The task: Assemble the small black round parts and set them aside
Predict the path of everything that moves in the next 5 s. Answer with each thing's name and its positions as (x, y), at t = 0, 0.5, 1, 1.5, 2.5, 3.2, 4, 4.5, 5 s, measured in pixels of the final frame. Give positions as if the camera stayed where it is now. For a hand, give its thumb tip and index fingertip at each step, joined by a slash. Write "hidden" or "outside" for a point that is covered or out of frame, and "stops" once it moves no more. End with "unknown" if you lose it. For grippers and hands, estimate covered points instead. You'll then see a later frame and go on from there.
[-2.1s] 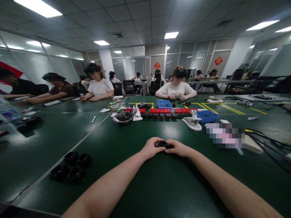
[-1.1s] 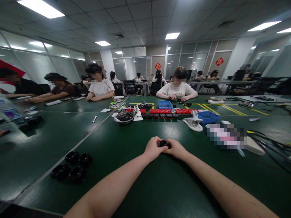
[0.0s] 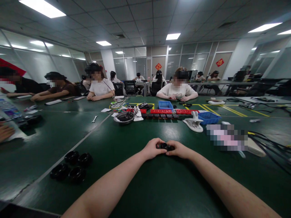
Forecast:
right hand: (167, 154)/(165, 150) (165, 154)/(168, 150) (164, 155)/(163, 147) (166, 153)/(163, 149) (166, 153)/(165, 149) (164, 155)/(162, 145) (166, 153)/(164, 149) (166, 153)/(164, 149) (163, 150)/(166, 148)

